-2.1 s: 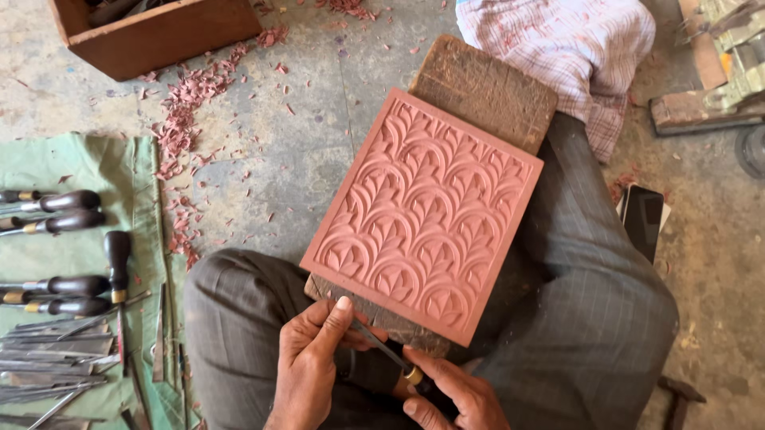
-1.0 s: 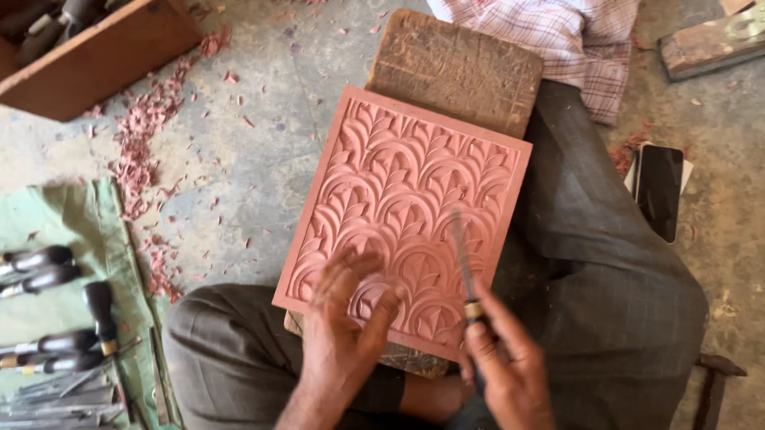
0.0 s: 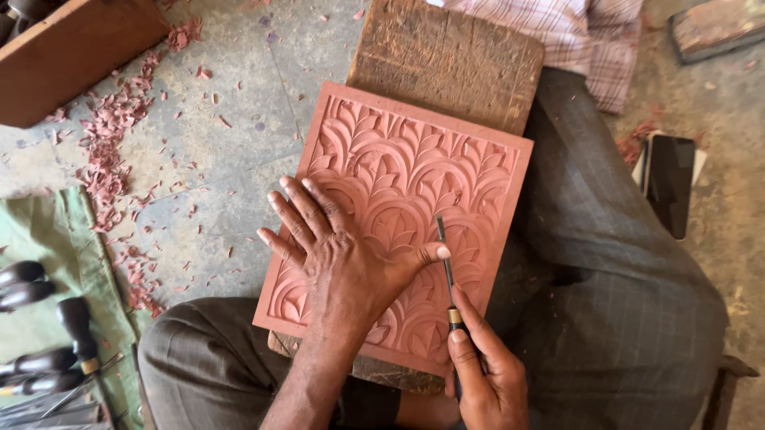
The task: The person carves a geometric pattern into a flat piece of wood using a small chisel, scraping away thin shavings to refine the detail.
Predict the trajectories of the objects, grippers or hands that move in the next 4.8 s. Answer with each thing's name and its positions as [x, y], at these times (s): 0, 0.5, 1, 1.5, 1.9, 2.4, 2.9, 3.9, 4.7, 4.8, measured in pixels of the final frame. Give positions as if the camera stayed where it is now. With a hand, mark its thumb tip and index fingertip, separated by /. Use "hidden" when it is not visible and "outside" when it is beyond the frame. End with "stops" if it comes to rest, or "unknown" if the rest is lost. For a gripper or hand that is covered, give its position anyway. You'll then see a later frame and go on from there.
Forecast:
small black-handled chisel with brass ferrule: [454, 311] [445, 303] [444, 303] [445, 301] [442, 300] [443, 296] [447, 299] [454, 302] [455, 292] [458, 296]
left hand: [445, 254]/[302, 187] [445, 246]/[307, 178] stops
right hand: [453, 334]/[456, 290] [448, 331]/[448, 283] [446, 325]/[445, 280] [444, 324]/[445, 281] [441, 319]/[439, 277] [442, 316]/[441, 272] [447, 316]/[443, 277] [457, 324]/[448, 277] [456, 319]/[451, 267] [458, 315]/[450, 268]

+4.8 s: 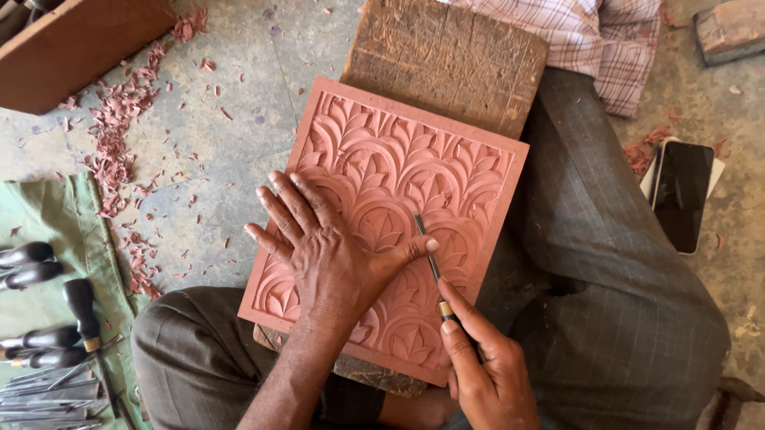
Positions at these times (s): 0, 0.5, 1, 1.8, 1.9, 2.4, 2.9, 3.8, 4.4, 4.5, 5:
small black-handled chisel with brass ferrule: [445, 305] [447, 304] [447, 298] [455, 295] [456, 295] [449, 281] [461, 285] [460, 277] [466, 276] [464, 274] [459, 272]
left hand: [430, 249]/[288, 181] [432, 247]/[286, 181] [430, 243]/[285, 183] [430, 240]/[285, 185] [430, 241]/[284, 184] [421, 229]/[287, 184] [430, 233]/[287, 183] [421, 226]/[284, 186] [420, 224]/[265, 197] stops
right hand: [443, 323]/[439, 276] [448, 324]/[440, 277] [446, 321]/[441, 271] [460, 319]/[448, 271] [462, 317]/[449, 271] [452, 301]/[443, 255] [464, 304]/[453, 258] [463, 295]/[452, 249] [471, 293]/[458, 251] [467, 291]/[454, 245] [460, 288]/[446, 244]

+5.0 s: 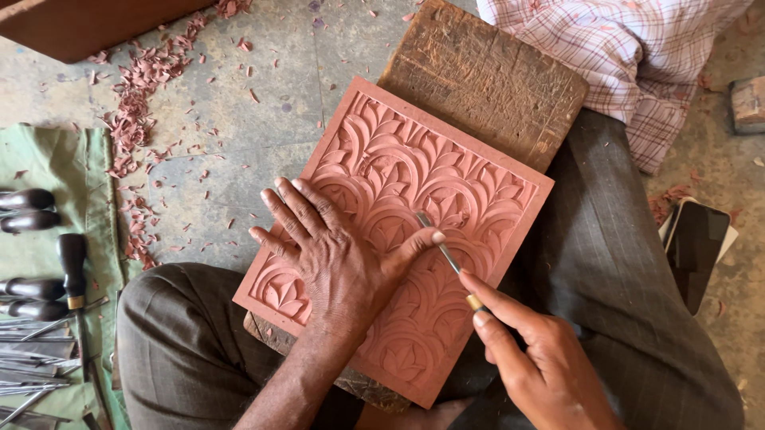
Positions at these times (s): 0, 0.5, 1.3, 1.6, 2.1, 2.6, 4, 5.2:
small black-handled chisel with brass ferrule: [472, 299] [477, 299] [473, 294] [473, 294] [465, 290] [468, 292] [454, 289] [493, 311]
left hand: [437, 242]/[296, 189] [437, 243]/[292, 187] [432, 242]/[292, 184] [435, 240]/[292, 184] [428, 238]/[295, 186] [429, 239]/[293, 186] [422, 232]/[295, 181] [450, 275]/[439, 267]
right hand: [471, 315]/[463, 268] [481, 319]/[473, 273] [478, 315]/[469, 274] [476, 315]/[468, 273] [469, 315]/[460, 276] [473, 312]/[465, 271] [454, 306]/[446, 259] [503, 348]/[507, 309]

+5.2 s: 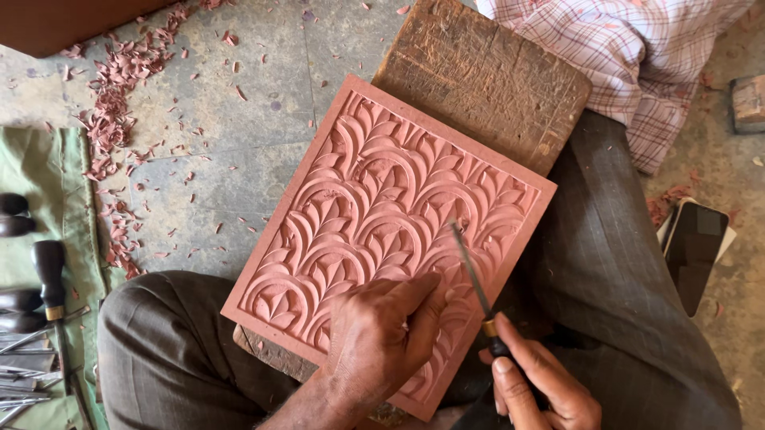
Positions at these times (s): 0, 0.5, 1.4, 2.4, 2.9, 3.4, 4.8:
carved reddish wooden panel: [390, 246] [384, 244] [384, 241] [382, 246] [382, 246] [376, 260] [371, 264]
small black-handled chisel with brass ferrule: [489, 322] [466, 311] [458, 302] [489, 348] [461, 427] [521, 351] [555, 208]
left hand: [446, 290]/[434, 281] [443, 259]/[428, 258] [433, 251]/[422, 264] [452, 333]/[456, 324] [381, 316]/[390, 360] [226, 308]/[257, 307] [244, 303]/[222, 281]
right hand: [499, 362]/[503, 321] [480, 342]/[478, 305] [471, 336]/[466, 301] [501, 388]/[507, 337] outside/[474, 406] [528, 385]/[543, 339] [530, 206]/[534, 200]

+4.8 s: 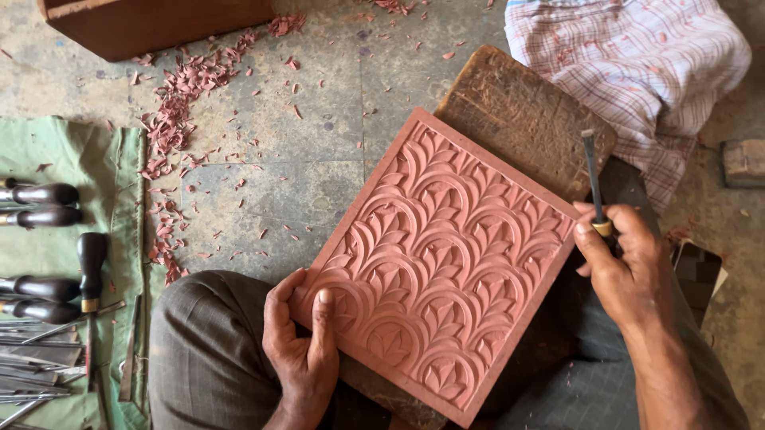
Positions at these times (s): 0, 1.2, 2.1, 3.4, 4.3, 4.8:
carved reddish wooden panel: [438, 265] [430, 258] [436, 265] [470, 246] stops
small black-handled chisel with brass ferrule: [601, 223] [629, 244] [654, 264] [542, 325] [507, 319] [518, 317]
left hand: [327, 292]/[305, 272] [431, 305]/[418, 268] [472, 270]/[442, 225] [546, 273]/[444, 172] stops
right hand: [580, 221]/[581, 217] [613, 239]/[607, 242] [633, 259]/[626, 243] [540, 351]/[548, 314] [507, 345]/[512, 317] [518, 338]/[523, 308]

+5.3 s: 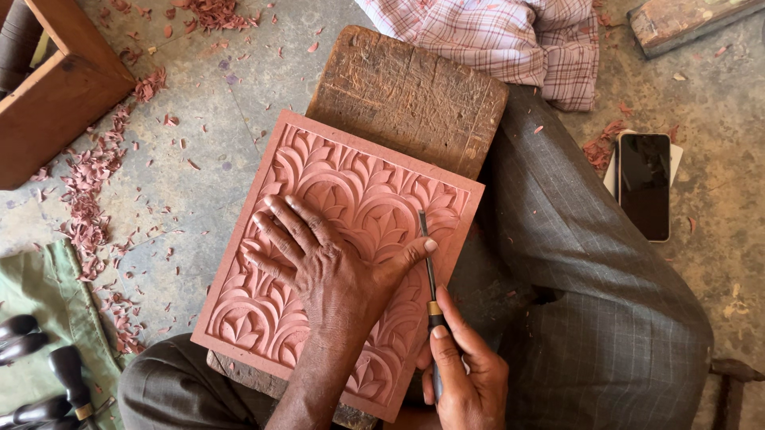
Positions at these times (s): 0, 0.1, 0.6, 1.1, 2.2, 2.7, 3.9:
small black-handled chisel with brass ferrule: [434, 303] [435, 303] [440, 306] [442, 305] [447, 303] [448, 295] [451, 290]
right hand: [438, 331]/[438, 292] [439, 328]/[439, 291] [445, 333]/[446, 293] [449, 330]/[446, 294] [454, 328]/[450, 288] [458, 321]/[452, 277] [458, 309]/[451, 271]

